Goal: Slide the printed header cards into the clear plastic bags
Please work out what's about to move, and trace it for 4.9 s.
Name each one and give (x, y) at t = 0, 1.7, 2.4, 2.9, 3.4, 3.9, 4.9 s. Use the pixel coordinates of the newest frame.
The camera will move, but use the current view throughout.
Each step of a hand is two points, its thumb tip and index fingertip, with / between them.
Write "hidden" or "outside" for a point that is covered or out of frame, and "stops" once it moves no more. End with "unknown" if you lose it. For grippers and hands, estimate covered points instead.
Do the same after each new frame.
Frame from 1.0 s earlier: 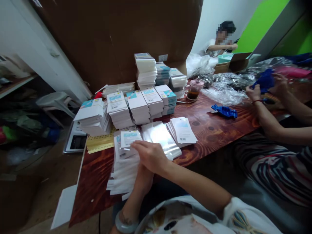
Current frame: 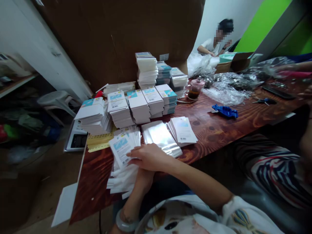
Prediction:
white and blue header card: (122, 149) (111, 152) stops
white and blue header card: (184, 130) hidden (163, 159) (153, 138) (128, 142) stops
white and blue header card: hidden hidden (183, 128) (183, 128) (183, 128) (184, 130) (155, 137)
clear plastic bag: hidden (158, 138) (156, 138) (153, 140) (128, 146) stops
left hand: (150, 145)/(156, 145) (158, 153)/(153, 144) (157, 153)/(155, 145) (159, 153)/(156, 145) (158, 153)/(150, 144) (158, 153)/(146, 144) (162, 155)/(157, 146)

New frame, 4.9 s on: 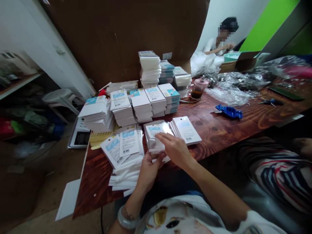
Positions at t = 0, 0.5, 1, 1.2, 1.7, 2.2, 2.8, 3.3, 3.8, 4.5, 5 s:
white and blue header card: (157, 136) (130, 143) (130, 143) (130, 143) (130, 143) (130, 143) (130, 143) (130, 143) hidden hidden hidden
white and blue header card: (187, 129) (187, 129) (191, 126) (194, 124) (188, 134) (188, 131) (170, 158) (155, 137) (128, 144) stops
white and blue header card: hidden hidden hidden hidden hidden (191, 137) (189, 135) (189, 135) (189, 135) (182, 161) (172, 164)
clear plastic bag: (157, 138) (131, 145) (131, 145) (131, 145) (131, 145) (131, 145) (131, 145) (131, 145) hidden hidden hidden
clear plastic bag: hidden (160, 137) (161, 138) (161, 138) (161, 138) (160, 138) (159, 137) (155, 139) (129, 147) stops
left hand: (164, 154)/(158, 145) (159, 152)/(149, 143) (159, 151)/(160, 146) (160, 151)/(161, 148) (160, 151)/(160, 152) (163, 152)/(159, 148) (161, 153)/(159, 149) (163, 153)/(160, 147) (159, 150)/(163, 151) (163, 153)/(161, 147) (164, 156)/(161, 147)
right hand: (166, 144)/(152, 136) (176, 146)/(167, 131) unknown

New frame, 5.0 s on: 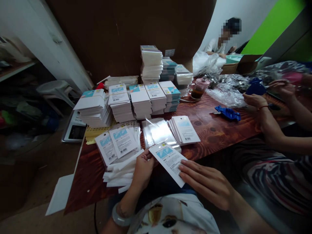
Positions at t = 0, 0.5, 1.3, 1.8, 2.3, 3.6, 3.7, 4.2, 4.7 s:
white and blue header card: (170, 162) (164, 154) (148, 134) (123, 140) (123, 140) (123, 140) (123, 140) (123, 140) hidden
white and blue header card: (186, 129) (186, 129) (186, 129) (186, 129) (186, 129) (161, 134) (156, 135) (130, 142) (128, 145)
clear plastic bag: (156, 135) (157, 135) (148, 137) (124, 143) (124, 143) (124, 143) (124, 143) hidden hidden
clear plastic bag: hidden hidden hidden (160, 136) (159, 137) (160, 137) (156, 138) (130, 145) (128, 149)
right hand: (198, 188)/(181, 178) (182, 174)/(167, 168) (163, 145)/(152, 140) (184, 147)/(176, 128) (198, 136)/(188, 130) (168, 150)/(162, 145) (161, 148)/(162, 132) (129, 153)/(126, 140) (133, 147)/(129, 136)

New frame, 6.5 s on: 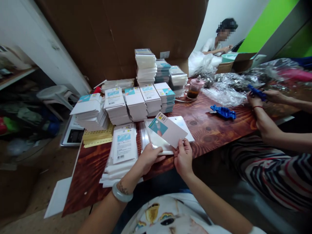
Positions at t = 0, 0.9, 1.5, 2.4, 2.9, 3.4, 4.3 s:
white and blue header card: (168, 130) (155, 141) (120, 147) (119, 147) (119, 147) hidden hidden
white and blue header card: (182, 126) (182, 126) (182, 126) (167, 169) (151, 138) (124, 145) (121, 144)
white and blue header card: hidden hidden hidden (181, 130) (181, 130) (181, 130) (165, 174)
clear plastic bag: (155, 138) (154, 142) (120, 150) (120, 149) (120, 149) hidden hidden
clear plastic bag: hidden hidden hidden (154, 139) (151, 140) (124, 148) (122, 148)
left hand: (167, 148)/(165, 143) (163, 161)/(158, 150) (157, 150)/(149, 138) (162, 159)/(157, 150) (162, 159)/(159, 152) (156, 151)/(153, 143) (161, 158)/(153, 148)
right hand: (179, 139)/(178, 138) (165, 159)/(153, 152) (137, 154)/(133, 148) (194, 192)/(178, 184) (163, 153)/(148, 146) (141, 149)/(136, 142) (194, 183)/(179, 174)

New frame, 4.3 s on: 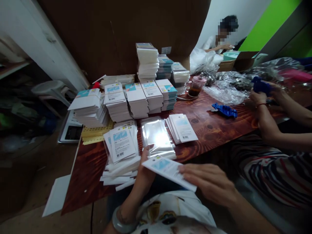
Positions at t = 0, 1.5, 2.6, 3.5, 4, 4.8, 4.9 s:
white and blue header card: (169, 172) (132, 130) (124, 138) (124, 138) (124, 138) hidden hidden
white and blue header card: (184, 127) (184, 127) (180, 165) (159, 148) (154, 139) (126, 140) (125, 139)
clear plastic bag: (156, 138) (133, 134) (124, 142) (124, 142) (124, 142) hidden hidden
clear plastic bag: hidden hidden (156, 136) (157, 137) (154, 139) (126, 142) (125, 143)
left hand: (163, 155)/(155, 146) (162, 143)/(162, 141) (161, 153)/(154, 147) (165, 159)/(157, 147) (161, 155)/(155, 145) (156, 151)/(160, 150) (160, 154)/(152, 143)
right hand: (199, 181)/(184, 172) (140, 145)/(130, 141) (208, 164)/(198, 158) (176, 166)/(159, 159) (162, 155)/(155, 150) (138, 148)/(133, 147) (165, 145)/(158, 130)

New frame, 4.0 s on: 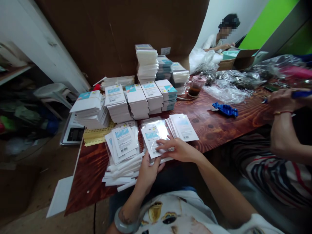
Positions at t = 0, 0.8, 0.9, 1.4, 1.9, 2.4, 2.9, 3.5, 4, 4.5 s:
white and blue header card: (156, 140) (127, 141) (126, 140) (126, 140) (126, 140) (126, 140) (126, 140) hidden hidden hidden
white and blue header card: (185, 127) (185, 127) (185, 127) (184, 127) (165, 160) (165, 159) (153, 136) (126, 138) stops
white and blue header card: hidden hidden hidden hidden (183, 128) (183, 128) (183, 128) (183, 128) (184, 127) (166, 152)
clear plastic bag: (155, 139) (127, 143) (127, 143) (127, 143) (127, 143) (127, 143) (127, 143) hidden hidden hidden
clear plastic bag: hidden hidden (158, 139) (159, 139) (156, 135) (155, 136) (153, 138) (126, 141) stops
left hand: (163, 155)/(156, 145) (157, 151)/(161, 150) (161, 154)/(153, 143) (161, 152)/(149, 141) (161, 155)/(158, 148) (160, 154)/(157, 147) (163, 154)/(158, 147) (160, 153)/(145, 143) (156, 150)/(147, 142) (160, 152)/(156, 148)
right hand: (163, 156)/(157, 151) (139, 148)/(135, 147) (166, 145)/(159, 130) (191, 136)/(182, 132) (184, 178)/(171, 172) (186, 179)/(170, 173) (165, 144)/(151, 137) (177, 147)/(169, 127) (195, 135)/(185, 130) (185, 174)/(171, 166)

